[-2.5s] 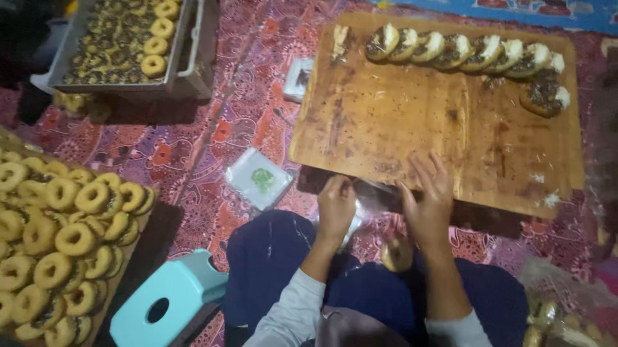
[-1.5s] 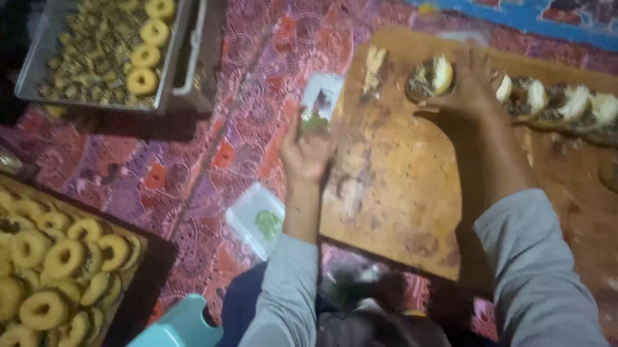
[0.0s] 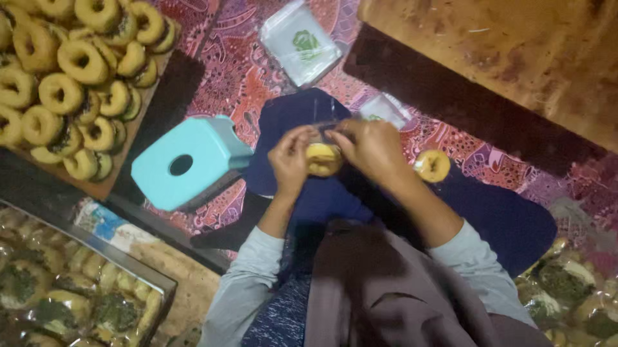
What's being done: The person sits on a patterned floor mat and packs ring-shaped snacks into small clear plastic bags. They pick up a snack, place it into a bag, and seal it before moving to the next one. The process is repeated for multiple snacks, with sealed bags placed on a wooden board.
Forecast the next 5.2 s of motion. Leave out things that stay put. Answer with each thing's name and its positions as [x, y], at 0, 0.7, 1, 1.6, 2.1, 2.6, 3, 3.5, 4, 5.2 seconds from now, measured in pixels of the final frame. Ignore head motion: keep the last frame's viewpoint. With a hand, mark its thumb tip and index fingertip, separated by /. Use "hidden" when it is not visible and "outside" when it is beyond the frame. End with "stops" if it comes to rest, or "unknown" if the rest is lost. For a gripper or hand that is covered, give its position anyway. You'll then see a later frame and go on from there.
bagged yellow donut: [433, 166] [433, 166] [433, 166] [433, 166] [433, 166] [416, 157] [451, 135] outside hidden hidden
chocolate and cheese donut: [323, 159] [318, 163] [327, 169] [340, 160] [360, 150] [423, 147] [432, 120] outside hidden hidden
clear plastic bag with green logo: [323, 149] [318, 155] [324, 161] [330, 162] [348, 154] [413, 148] [420, 118] [578, 336] hidden hidden
left hand: [305, 135]/[308, 128] [306, 154]/[306, 143] [297, 151]/[307, 146] [307, 156]/[308, 165] [341, 167]/[341, 167] [413, 146]/[410, 139] [424, 142]/[415, 112] [469, 233]/[489, 226] [375, 94]/[379, 84] [377, 11]/[374, 1]
right hand: [333, 146]/[340, 141] [348, 161]/[345, 141] [338, 164]/[330, 158] [342, 145]/[341, 150] [367, 153]/[365, 150] [426, 148]/[428, 146] [456, 152]/[457, 145] [532, 304]/[548, 303] [550, 277]/[579, 279] [433, 26]/[431, 9]

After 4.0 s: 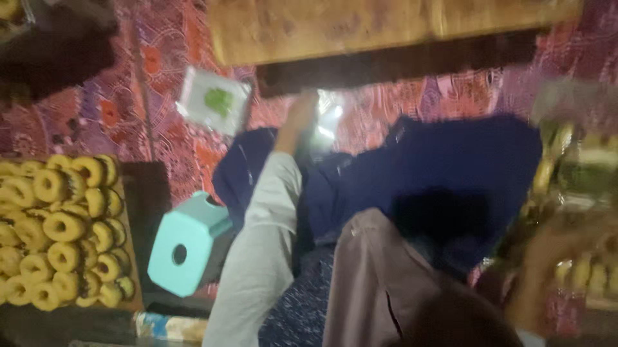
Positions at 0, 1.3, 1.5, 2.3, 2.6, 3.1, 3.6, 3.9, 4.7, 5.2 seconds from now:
chocolate and cheese donut: hidden outside outside [254, 38] [268, 37] [253, 199] [256, 209] [243, 202] [277, 210] [272, 201]
clear plastic bag with green logo: hidden [269, 55] [232, 40] [236, 33] [262, 38] [255, 195] [257, 209] [245, 202] [276, 203] [273, 199]
left hand: [318, 109]/[319, 98] [261, 55]/[254, 49] [218, 48]/[227, 39] [226, 58]/[252, 29] [303, 75]/[277, 71] [250, 184]/[253, 180] [254, 188]/[254, 181] [245, 189]/[246, 183] [252, 199]/[253, 192] [262, 208]/[266, 214]
right hand: [573, 216]/[610, 207] [306, 45]/[298, 32] outside [268, 66]/[272, 9] [288, 66]/[291, 21] [271, 180]/[274, 171] [255, 170]/[239, 155] [266, 181]/[256, 164] [294, 193]/[288, 184] [294, 186]/[302, 186]

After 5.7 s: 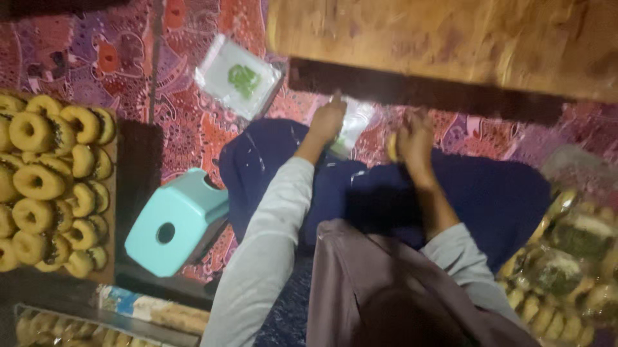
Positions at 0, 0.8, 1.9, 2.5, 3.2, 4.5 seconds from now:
chocolate and cheese donut: outside outside outside [337, 30] [370, 16] [370, 16]
clear plastic bag with green logo: hidden [354, 86] outside hidden hidden hidden
left hand: [341, 111]/[342, 107] [348, 110]/[338, 91] outside [328, 69]/[288, 52] outside [299, 87]/[297, 80]
right hand: [401, 122]/[399, 117] [348, 98]/[342, 68] [339, 35]/outside [340, 61]/[365, 17] [401, 58]/[429, 21] [311, 93]/[315, 56]

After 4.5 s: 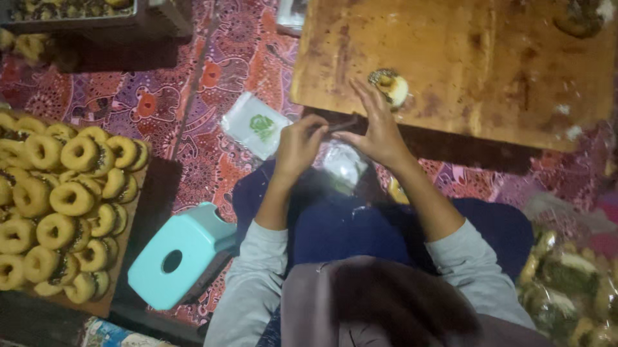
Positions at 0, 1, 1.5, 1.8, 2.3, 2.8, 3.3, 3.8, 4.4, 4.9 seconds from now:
chocolate and cheese donut: [399, 191] [399, 191] [399, 191] [399, 191] [399, 191] [399, 191] [399, 191] [399, 191] [399, 191] [418, 178]
chocolate and cheese donut: [388, 89] [388, 89] [384, 118] [332, 121] [305, 129] [292, 231] [288, 223] [306, 231] [347, 201] [512, 258]
clear plastic bag with green logo: [399, 191] [399, 191] [399, 191] [399, 191] [399, 191] [399, 191] [399, 191] [399, 191] [399, 191] [418, 178]
clear plastic bag with green logo: [338, 127] [350, 144] [308, 114] [322, 117] [304, 130] [292, 226] [289, 217] [305, 223] [344, 201] [506, 257]
left hand: [327, 130]/[325, 125] [321, 120]/[314, 108] [290, 104]/[295, 97] [291, 112]/[307, 100] [332, 165]/[323, 152] [277, 211]/[280, 206] [270, 212]/[274, 205] [277, 214]/[286, 212] [329, 212]/[330, 212] [417, 191]/[429, 167]
right hand: [340, 131]/[345, 104] [349, 142]/[346, 124] [376, 140]/[393, 105] [334, 147]/[352, 111] [320, 145]/[324, 117] [294, 218]/[302, 215] [306, 188]/[303, 170] [313, 206]/[304, 209] [354, 198]/[357, 190] [514, 274]/[509, 260]

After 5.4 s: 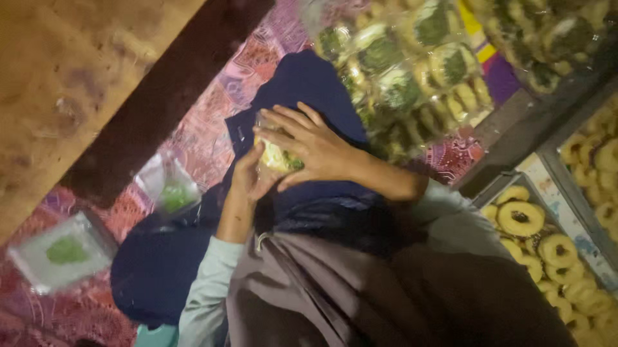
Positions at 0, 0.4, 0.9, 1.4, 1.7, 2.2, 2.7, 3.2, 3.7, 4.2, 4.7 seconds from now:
chocolate and cheese donut: [273, 160] [389, 125] hidden hidden hidden hidden hidden hidden hidden hidden hidden
chocolate and cheese donut: [282, 152] [406, 120] hidden hidden hidden hidden hidden hidden hidden hidden hidden
chocolate and cheese donut: outside outside outside outside outside outside outside outside outside [30, 283] [191, 335]
clear plastic bag with green logo: [273, 160] [389, 125] hidden hidden hidden hidden hidden hidden hidden hidden hidden
clear plastic bag with green logo: [282, 152] [406, 120] hidden hidden hidden hidden hidden hidden hidden hidden hidden
clear plastic bag with green logo: hidden hidden hidden hidden [140, 221] [47, 248] outside outside outside outside outside
left hand: [256, 144]/[278, 127] [360, 116]/[374, 126] [221, 181]/[219, 180] [139, 178]/[140, 179] [145, 209]/[127, 209] [117, 212]/[90, 207] outside outside outside [114, 267]/[78, 276] [172, 323]/[169, 318]
right hand: [284, 181]/[269, 119] [419, 92]/[413, 80] [414, 55]/[436, 37] [319, 92]/[336, 59] [155, 193]/[154, 188] [98, 211]/[57, 200] outside outside [2, 213]/outside [93, 246]/[48, 226] [171, 332]/[166, 330]

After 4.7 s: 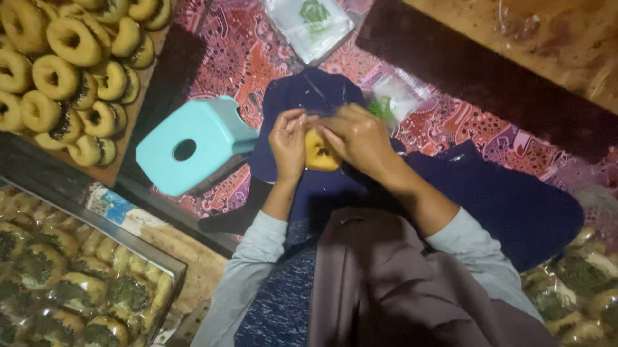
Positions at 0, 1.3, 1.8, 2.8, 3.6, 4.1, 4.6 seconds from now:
chocolate and cheese donut: [322, 149] [326, 96] [435, 110] [428, 132] stops
clear plastic bag with green logo: [322, 140] [324, 95] [432, 110] [428, 132] stops
clear plastic bag with green logo: hidden hidden hidden [410, 78] [483, 88] [597, 47] outside
left hand: [304, 116]/[305, 110] [300, 114]/[302, 121] [402, 69]/[414, 54] [409, 80]/[417, 72] [473, 73]/[478, 63] [575, 96]/[592, 87] outside
right hand: [322, 130]/[322, 123] [353, 102]/[359, 108] [454, 97]/[447, 100] [432, 70]/[441, 61] [487, 104]/[504, 78] [571, 74]/[607, 37] outside

